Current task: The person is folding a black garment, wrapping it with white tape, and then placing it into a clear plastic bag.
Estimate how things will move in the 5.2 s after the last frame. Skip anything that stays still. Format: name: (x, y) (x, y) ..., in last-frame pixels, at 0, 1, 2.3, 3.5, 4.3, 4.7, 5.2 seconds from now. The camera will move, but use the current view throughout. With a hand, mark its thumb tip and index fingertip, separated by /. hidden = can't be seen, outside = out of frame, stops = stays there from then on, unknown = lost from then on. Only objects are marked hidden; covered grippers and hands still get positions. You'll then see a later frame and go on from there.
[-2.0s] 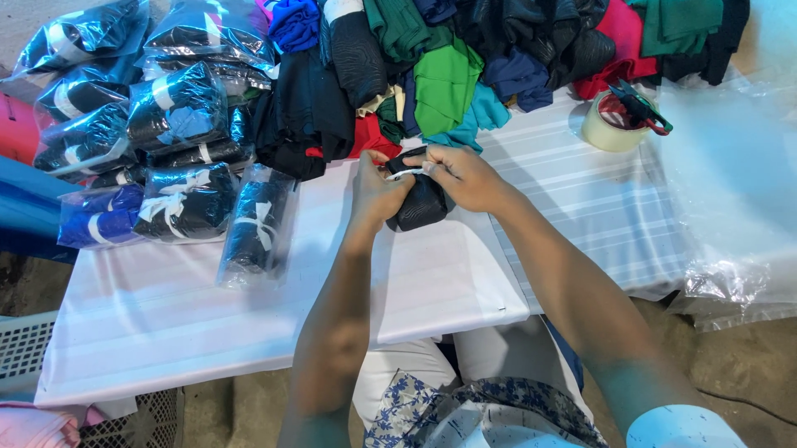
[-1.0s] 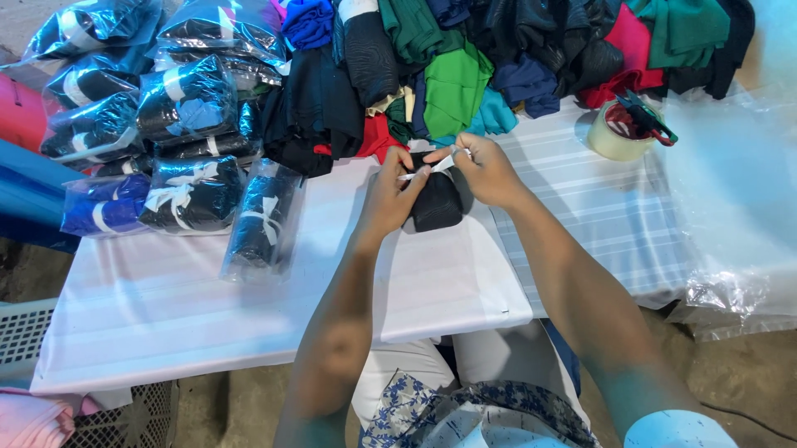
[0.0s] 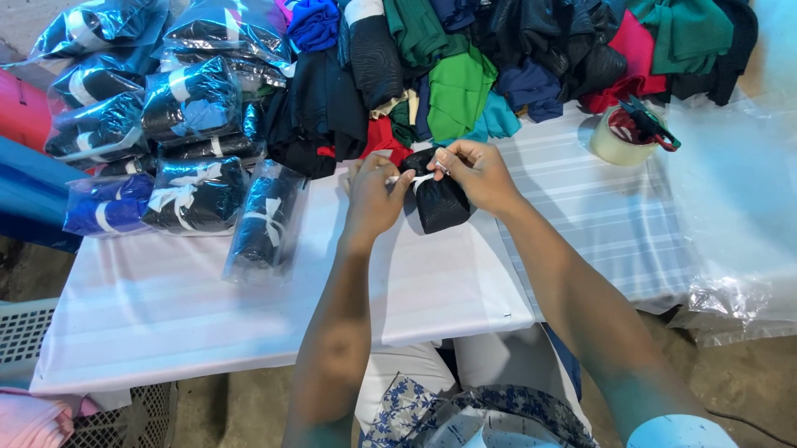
left hand: (411, 170)/(397, 187) (420, 170)/(437, 172) (420, 166)/(426, 157) (417, 177)/(419, 169) (411, 170)/(417, 167) (412, 167)/(415, 164) (418, 165)/(418, 158)
right hand: (433, 150)/(433, 167) (426, 186)/(419, 164) (446, 153)/(425, 152) (448, 152)/(432, 166) (428, 182)/(443, 179) (429, 183)/(426, 160) (426, 172)/(429, 160)

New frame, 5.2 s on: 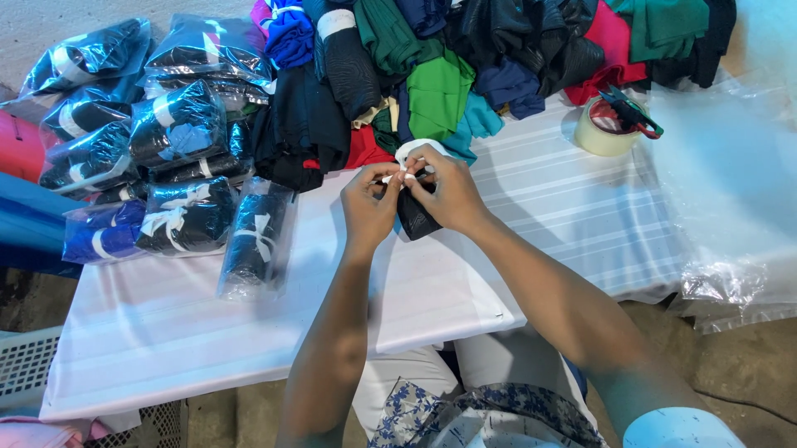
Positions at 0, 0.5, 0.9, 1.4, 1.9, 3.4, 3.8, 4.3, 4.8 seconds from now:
left hand: (399, 171)/(399, 164) (398, 172)/(402, 173) (403, 173)/(406, 176) (395, 176)/(398, 178) (387, 176)/(391, 175) (381, 175)/(388, 179) (394, 175)/(382, 188) (390, 177)/(384, 193) (391, 170)/(385, 180)
right hand: (408, 178)/(409, 166) (411, 176)/(411, 184) (403, 196)/(416, 195) (408, 174)/(412, 182) (422, 187)/(430, 192) (427, 223)/(424, 181) (428, 180)/(431, 168) (436, 189)/(440, 149) (441, 191)/(435, 158)

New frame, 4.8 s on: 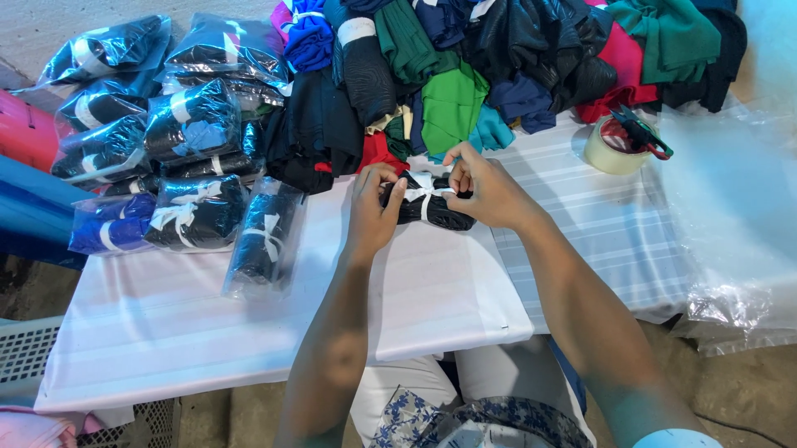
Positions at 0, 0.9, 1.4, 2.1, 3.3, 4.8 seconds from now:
left hand: (402, 177)/(395, 186) (411, 188)/(404, 195) (405, 186)/(400, 190) (393, 179)/(398, 169) (410, 178)/(416, 178) (383, 170)/(399, 176)
right hand: (451, 199)/(446, 167) (458, 215)/(446, 183) (460, 231)/(442, 188) (430, 171)/(451, 164) (428, 170)/(440, 158) (445, 164)/(430, 196)

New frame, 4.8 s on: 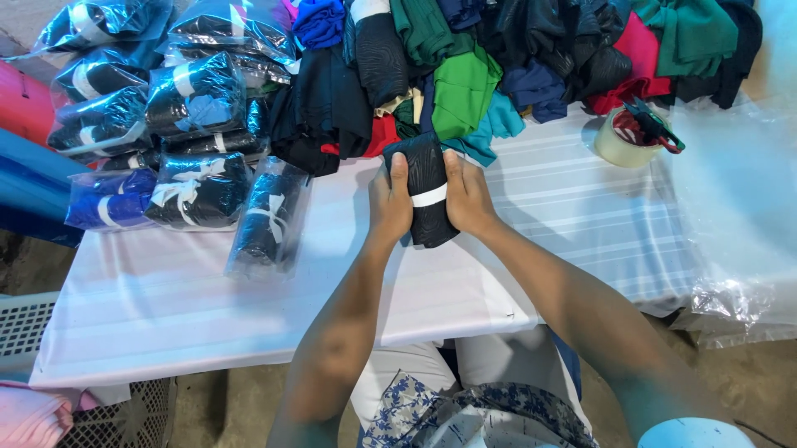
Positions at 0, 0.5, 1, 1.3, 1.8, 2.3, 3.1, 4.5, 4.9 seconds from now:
black garment bundle tied with white ribbon: (425, 192) (427, 187) (436, 192) (430, 176) (442, 174) (440, 192) (437, 189) (497, 169) (497, 169)
clear plastic bag with a black roll: (268, 217) (268, 217) (268, 217) (268, 217) (268, 217) (268, 217) (268, 217) (360, 209) (383, 201)
left hand: (395, 151)/(410, 159) (382, 145)/(395, 168) (409, 153)/(416, 151) (394, 148)/(396, 151) (401, 151)/(409, 151) (396, 160)/(408, 169) (376, 149)/(341, 126) (380, 196)/(366, 163) (389, 168)/(367, 156)
right hand: (457, 149)/(439, 181) (456, 138)/(439, 166) (444, 145)/(456, 178) (459, 138)/(454, 153) (479, 126)/(466, 152) (454, 156)/(460, 155) (435, 183)/(428, 158) (409, 214)/(419, 209) (408, 205)/(412, 201)

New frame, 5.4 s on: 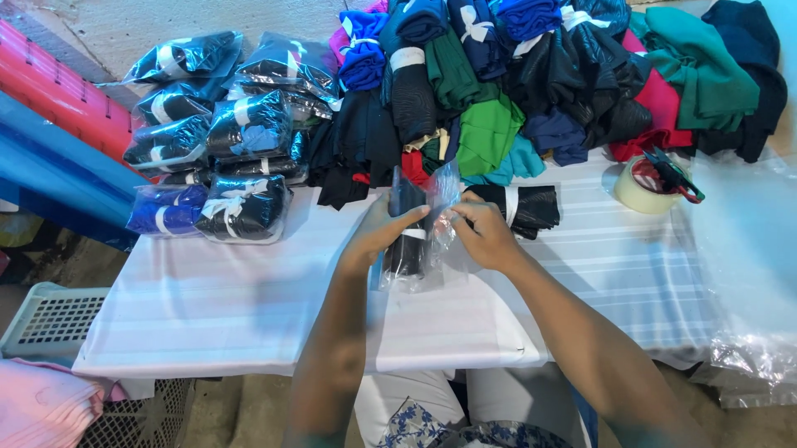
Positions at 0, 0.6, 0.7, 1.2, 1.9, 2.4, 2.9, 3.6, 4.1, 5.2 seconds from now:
clear plastic bag with a black roll: (421, 228) (423, 228) (421, 226) (403, 222) (406, 230) (406, 224) (405, 222) (402, 236) (406, 233) (424, 250)
left hand: (435, 206)/(415, 200) (408, 217)/(381, 189) (394, 212)/(381, 192) (318, 213)/(320, 198) (483, 245)/(453, 233) (459, 217)/(445, 226) (454, 211)/(441, 221) (359, 215)/(321, 196) (353, 209)/(329, 176) (370, 217)/(352, 195)
right hand: (444, 208)/(452, 235) (465, 197)/(462, 221) (468, 194)/(466, 218) (475, 197)/(471, 220) (469, 203)/(464, 220) (480, 181)/(476, 216) (466, 202)/(484, 198) (431, 249)/(443, 230) (425, 254)/(436, 232) (411, 269)/(406, 259)

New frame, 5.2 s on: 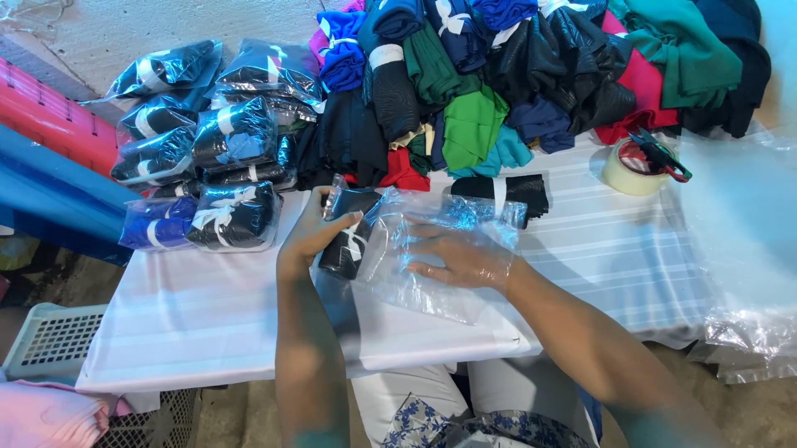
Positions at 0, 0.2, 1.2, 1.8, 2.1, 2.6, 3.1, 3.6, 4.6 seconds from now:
black garment bundle tied with white ribbon: (499, 197) (499, 197) (499, 197) (499, 197) (491, 196) (542, 136) (518, 174) (489, 199) (424, 232)
clear plastic bag with a black roll: (415, 248) (426, 257) (415, 235) (406, 196) (402, 191) (400, 181) (398, 188) (410, 207) (421, 225)
left hand: (360, 217)/(342, 196) (370, 219)/(356, 198) (355, 210)/(355, 197) (332, 198)/(334, 196) (329, 190)/(336, 200) (323, 185)/(322, 190) (323, 188)/(320, 186) (339, 195)/(338, 190) (354, 200)/(353, 193)
right hand: (402, 267)/(398, 257) (404, 268)/(400, 266) (418, 255)/(412, 205) (526, 164)/(511, 150) (498, 223)/(490, 179) (557, 126)/(556, 113) (531, 161)/(526, 152) (497, 187)/(494, 180) (441, 239)/(435, 209)

